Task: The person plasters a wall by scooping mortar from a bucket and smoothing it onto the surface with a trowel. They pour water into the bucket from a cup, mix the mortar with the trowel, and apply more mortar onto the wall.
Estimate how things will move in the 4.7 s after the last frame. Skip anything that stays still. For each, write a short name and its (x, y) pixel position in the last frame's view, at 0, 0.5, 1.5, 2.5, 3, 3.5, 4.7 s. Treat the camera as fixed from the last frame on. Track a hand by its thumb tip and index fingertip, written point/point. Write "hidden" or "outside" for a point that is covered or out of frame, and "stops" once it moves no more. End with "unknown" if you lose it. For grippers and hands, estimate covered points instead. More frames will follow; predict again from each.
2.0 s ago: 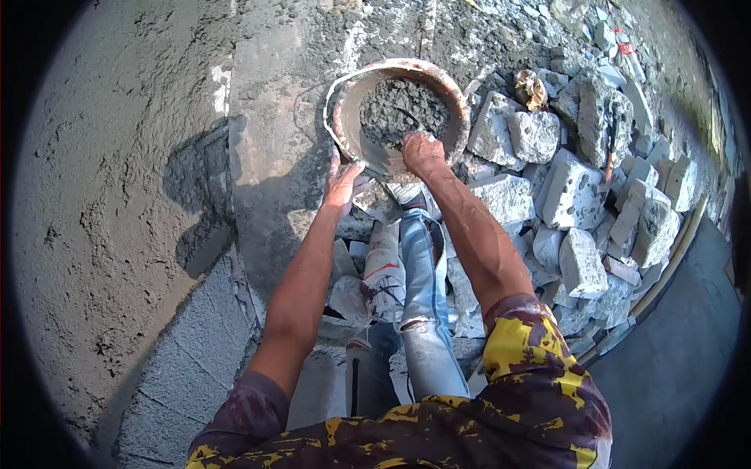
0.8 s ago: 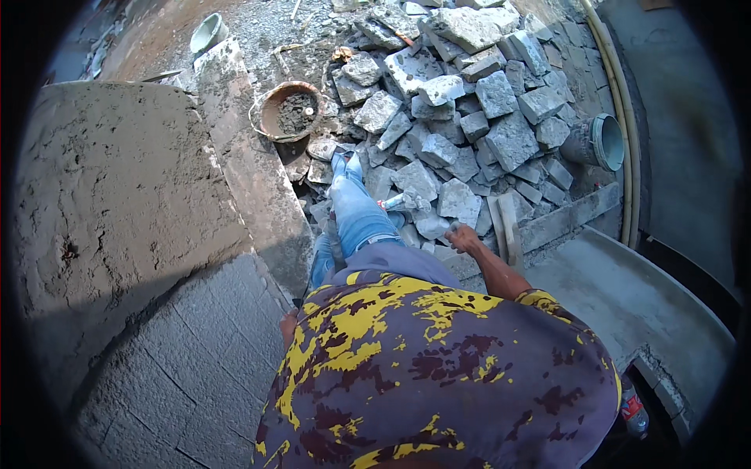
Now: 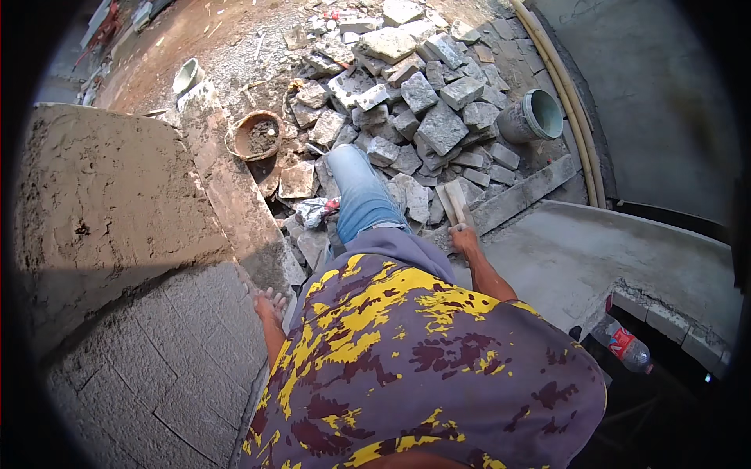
small plastic cup: hidden hidden hidden (534, 114) (516, 117) (551, 109) (348, 58)
left hand: (256, 290)/(260, 287) (331, 248)/(327, 247) (307, 194)/(303, 193) (410, 258)/(396, 262) (424, 268)/(409, 277) (439, 237)/(423, 259) (387, 231)/(381, 246)
right hand: (448, 229)/(450, 235) (491, 239)/(493, 241) (509, 311)/(512, 310) (544, 128)/(543, 126) (513, 123)/(511, 125) (552, 117)/(552, 115) (348, 59)/(354, 55)

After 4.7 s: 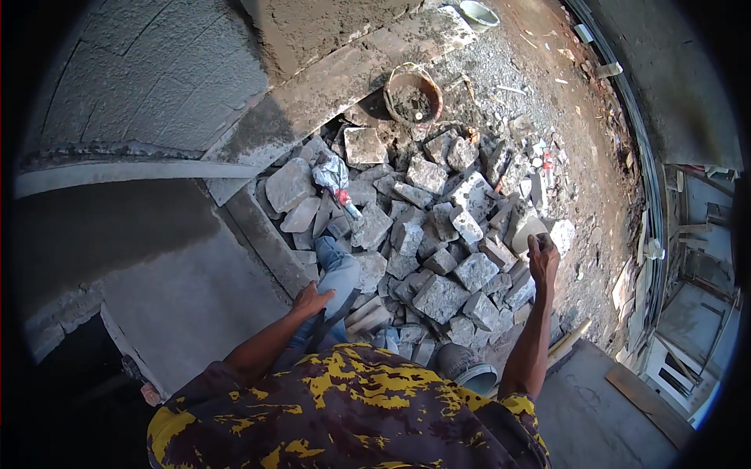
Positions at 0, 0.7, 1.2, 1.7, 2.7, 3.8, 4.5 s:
small plastic cup: (530, 233) (524, 310) (518, 263) (510, 324) (477, 394) hidden hidden
left hand: (333, 293)/(313, 283) (340, 311)/(318, 300) (334, 308)/(313, 300) (335, 299)/(315, 288) (332, 333)/(310, 323) (340, 323)/(328, 306) (294, 244)/(286, 243)
right hand: (531, 237)/(533, 238) (519, 316)/(520, 314) (519, 258)/(523, 253) (498, 328)/(497, 327) (442, 380)/(441, 376) (471, 317)/(466, 314) (459, 135)/(460, 139)

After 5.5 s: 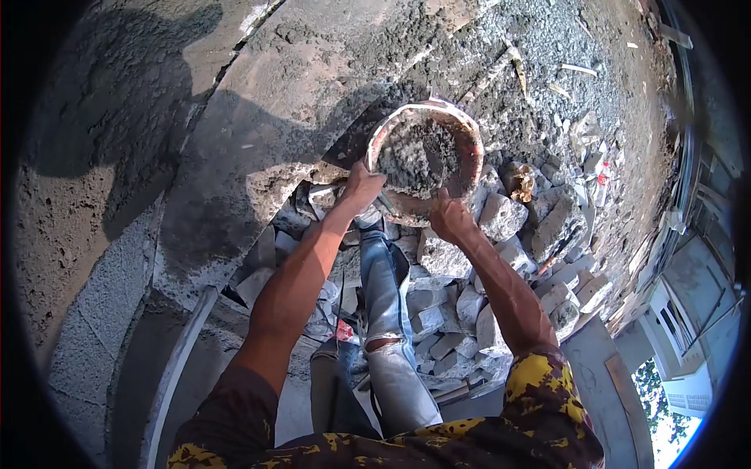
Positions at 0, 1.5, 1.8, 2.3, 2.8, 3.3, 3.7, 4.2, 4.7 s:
reddish-brown mortar bucket: (424, 158) (269, 412) (278, 435) (272, 451) (273, 447) (250, 460) outside outside outside
steel trowel with wooden handle: (439, 185) (352, 383) (323, 401) (340, 384) (358, 420) (321, 397) (327, 404) (361, 326) (245, 427)
left hand: (385, 176)/(382, 168) (272, 435)/(253, 415) (285, 452)/(271, 439) (279, 461)/(252, 439) (288, 467)/(269, 451) outside/(245, 454) outside/(240, 465) outside/(247, 467) outside
right hand: (435, 213)/(443, 210) (382, 408)/(366, 399) (340, 423)/(330, 423) (363, 413)/(363, 406) (384, 446)/(368, 421) (335, 412)/(330, 400) (332, 432)/(332, 412) (451, 377)/(446, 367) outside

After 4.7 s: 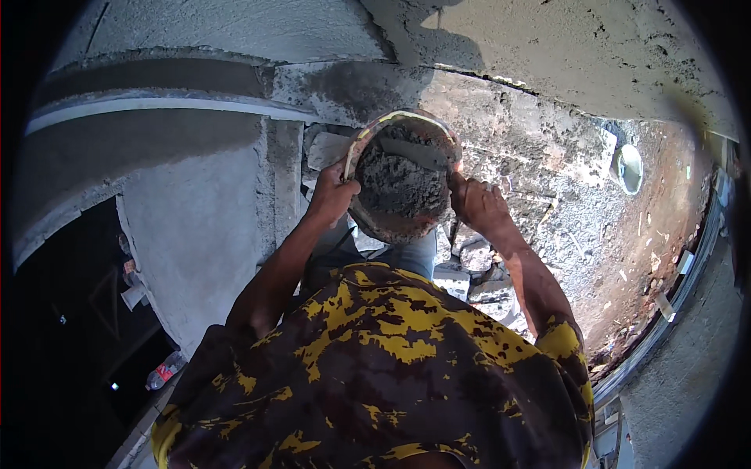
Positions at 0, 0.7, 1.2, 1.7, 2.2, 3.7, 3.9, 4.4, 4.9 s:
reddish-brown mortar bucket: (402, 176) (423, 209) (400, 230) (401, 236) (383, 182) (287, 158) (296, 158) (298, 153) (316, 127)
steel trowel with wooden handle: (420, 152) (457, 232) (416, 215) (394, 230) (379, 218) (360, 143) (355, 142) (321, 160) hidden
left hand: (359, 185)/(365, 161) (374, 214)/(388, 196) (365, 220)/(379, 205) (372, 219)/(391, 204) (343, 175)/(350, 164) (266, 184)/(264, 177) (274, 185)/(275, 176) (275, 187)/(277, 174) (284, 146)/(283, 134)
right hand: (460, 190)/(468, 176) (458, 257)/(458, 258) (412, 262)/(427, 252) (394, 271)/(402, 271) (373, 243)/(373, 243) (384, 178)/(395, 170) (373, 166)/(379, 156) (343, 193)/(355, 180) (622, 354)/(629, 325)

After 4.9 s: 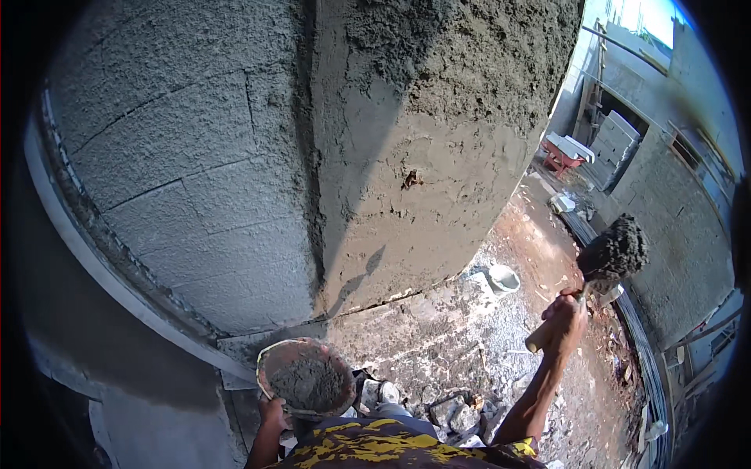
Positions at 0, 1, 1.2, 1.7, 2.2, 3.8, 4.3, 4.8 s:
reddish-brown mortar bucket: (305, 379) (281, 406) (294, 403) (324, 395) (312, 378) (281, 396) (292, 388) (287, 386)
steel trowel with wooden handle: (610, 256) (311, 385) (333, 377) (339, 401) (576, 215) (406, 26) (438, 67) (350, 35)
left hand: (283, 401)/(274, 393) (272, 437)/(266, 437) (293, 433)/(290, 434) (319, 428)/(314, 428) (295, 407)/(284, 399) (281, 425)/(281, 428) (308, 435)/(294, 427) (290, 419)/(287, 420)
right hand: (573, 295)/(566, 292) (349, 388)/(345, 380) (358, 382)/(361, 379) (378, 408)/(372, 406) (553, 262)/(547, 260) (394, 53)/(383, 68) (429, 91)/(426, 98) (361, 64)/(366, 72)

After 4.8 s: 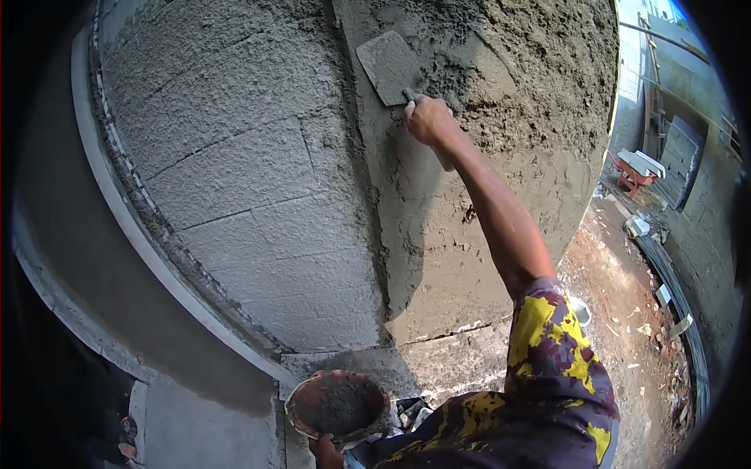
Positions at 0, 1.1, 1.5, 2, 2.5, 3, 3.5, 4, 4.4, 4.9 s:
reddish-brown mortar bucket: (337, 407) (366, 412) (362, 420) (355, 399) (335, 413) (315, 412) (335, 405) (354, 398) (365, 401) (362, 414)
steel trowel with wooden handle: (393, 73) (370, 397) (371, 435) (491, 290) hidden (446, 262) (472, 117) (408, 125) (488, 108) (386, 356)
left hand: (331, 436)/(328, 437) (362, 442)/(359, 443) (356, 453)/(352, 452) (335, 424)/(329, 420) (313, 435)/(307, 429) (309, 445)/(300, 437) (334, 440)/(323, 433) (352, 437)/(341, 426) (347, 432)/(338, 425) (349, 445)/(343, 443)
right hand: (409, 102)/(417, 109) (403, 403)/(400, 393) (411, 437)/(411, 435) (492, 353)/(486, 348) (679, 349)/(677, 364) (420, 301)/(418, 302) (452, 132)/(438, 140) (423, 160)/(428, 168) (486, 134)/(485, 144) (414, 372)/(416, 365)

